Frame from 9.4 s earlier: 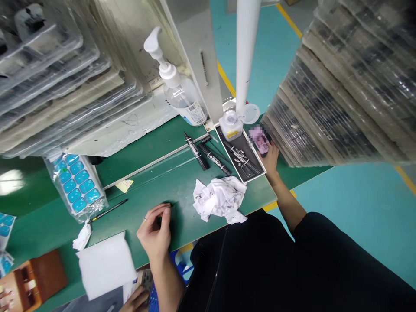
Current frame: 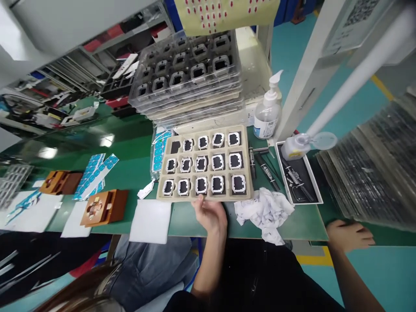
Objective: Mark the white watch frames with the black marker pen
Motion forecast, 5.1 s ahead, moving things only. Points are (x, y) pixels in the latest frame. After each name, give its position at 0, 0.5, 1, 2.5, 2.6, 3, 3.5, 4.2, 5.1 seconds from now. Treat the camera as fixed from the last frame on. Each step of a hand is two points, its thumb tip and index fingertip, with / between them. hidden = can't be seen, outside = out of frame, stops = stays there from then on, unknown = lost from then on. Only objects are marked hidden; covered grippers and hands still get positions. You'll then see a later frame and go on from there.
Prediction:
beige pulp tray of watch frames: (205, 164) (209, 167) (209, 167) (209, 167) (209, 167) (209, 167) (216, 168) (215, 166) (215, 164)
black marker pen: (252, 164) hidden hidden (262, 167) (263, 166) (260, 178) (257, 170) stops
white watch frame: (168, 186) (168, 186) (168, 186) (168, 186) (168, 186) (168, 186) hidden hidden (177, 191)
left hand: (202, 190)/(200, 183) (212, 195)/(211, 200) (216, 193)/(214, 200) unknown

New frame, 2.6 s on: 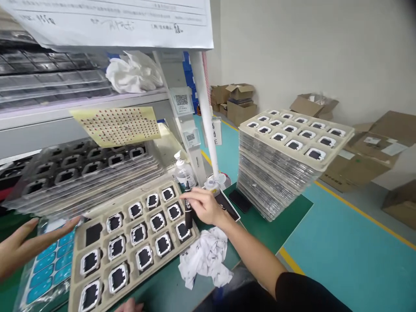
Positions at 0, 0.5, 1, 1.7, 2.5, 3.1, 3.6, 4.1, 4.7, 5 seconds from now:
beige pulp tray of watch frames: (132, 243) (132, 243) (145, 236) (144, 233) (142, 231) (140, 233) stops
black marker pen: (188, 211) (188, 222) (185, 216) (185, 217) (182, 218) (183, 218) (178, 226) stops
white watch frame: (90, 295) (90, 295) hidden hidden (85, 300) (165, 280) (175, 275) stops
right hand: (189, 199)/(177, 199) (169, 220)/(171, 212) (176, 211)/(168, 206) (177, 212)/(169, 207) (175, 213)/(168, 207) (176, 212)/(172, 202) (172, 218)/(168, 211) stops

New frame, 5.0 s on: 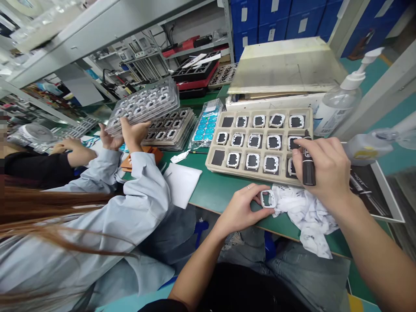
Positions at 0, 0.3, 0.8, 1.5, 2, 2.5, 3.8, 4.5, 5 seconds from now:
black marker pen: (308, 160) (307, 161) (306, 163) (306, 162) (310, 160) (347, 255) (301, 235) (297, 237) (295, 239)
left hand: (277, 213)/(272, 191) (277, 212)/(271, 190) (275, 211)/(272, 191) (275, 211)/(272, 190) (279, 214)/(273, 191) (267, 207)/(268, 190) stops
right hand: (295, 151)/(292, 142) (295, 151)/(292, 143) (295, 152)/(289, 145) (295, 151)/(289, 144) (299, 151)/(292, 134) (296, 215)/(309, 216) (271, 208)/(273, 209) (269, 207)/(269, 209) (268, 206)/(267, 211)

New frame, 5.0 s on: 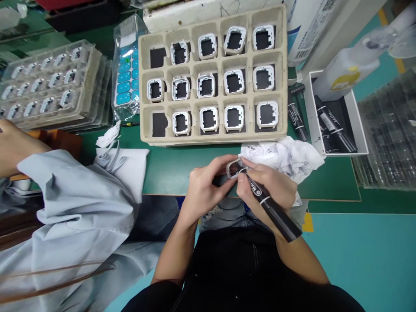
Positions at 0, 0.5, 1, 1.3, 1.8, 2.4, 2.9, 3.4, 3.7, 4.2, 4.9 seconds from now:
black marker pen: (270, 206) (273, 205) (274, 203) (273, 203) (276, 202) (276, 201) (280, 203) (277, 204) (275, 204) (280, 202) (284, 206)
left hand: (237, 175)/(239, 161) (238, 176)/(238, 160) (239, 177)/(237, 159) (239, 177)/(239, 160) (237, 176)/(239, 161) (238, 177)/(240, 161) (241, 177)/(238, 160) (240, 176)/(238, 162) (238, 177)/(238, 161) (241, 176)/(237, 161) (245, 182)/(237, 160)
right hand: (238, 174)/(237, 183) (240, 174)/(239, 180) (240, 175)/(240, 178) (241, 173)/(241, 177) (242, 173)/(244, 179) (244, 171)/(245, 181) (244, 174)/(246, 179) (240, 177)/(242, 179) (241, 174)/(241, 178) (243, 174)/(245, 181) (242, 178)/(247, 178)

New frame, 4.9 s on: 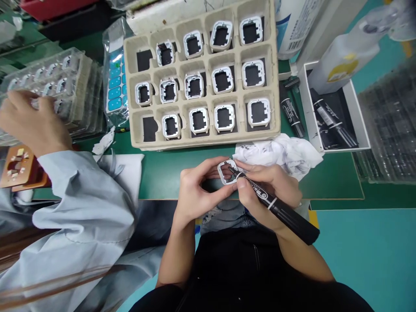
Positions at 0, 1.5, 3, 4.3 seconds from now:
black marker pen: (278, 208) (291, 206) (272, 198) (269, 205)
white watch frame: (228, 172) hidden (141, 129) (141, 129)
white watch frame: (171, 127) (168, 124) (223, 172) (225, 174)
left hand: (240, 183)/(231, 161) (178, 131)/(172, 113) (236, 180)/(227, 164) (236, 177)/(230, 165)
right hand: (235, 180)/(239, 180) (254, 175)/(260, 172) (236, 174)/(237, 178) (234, 174)/(233, 182)

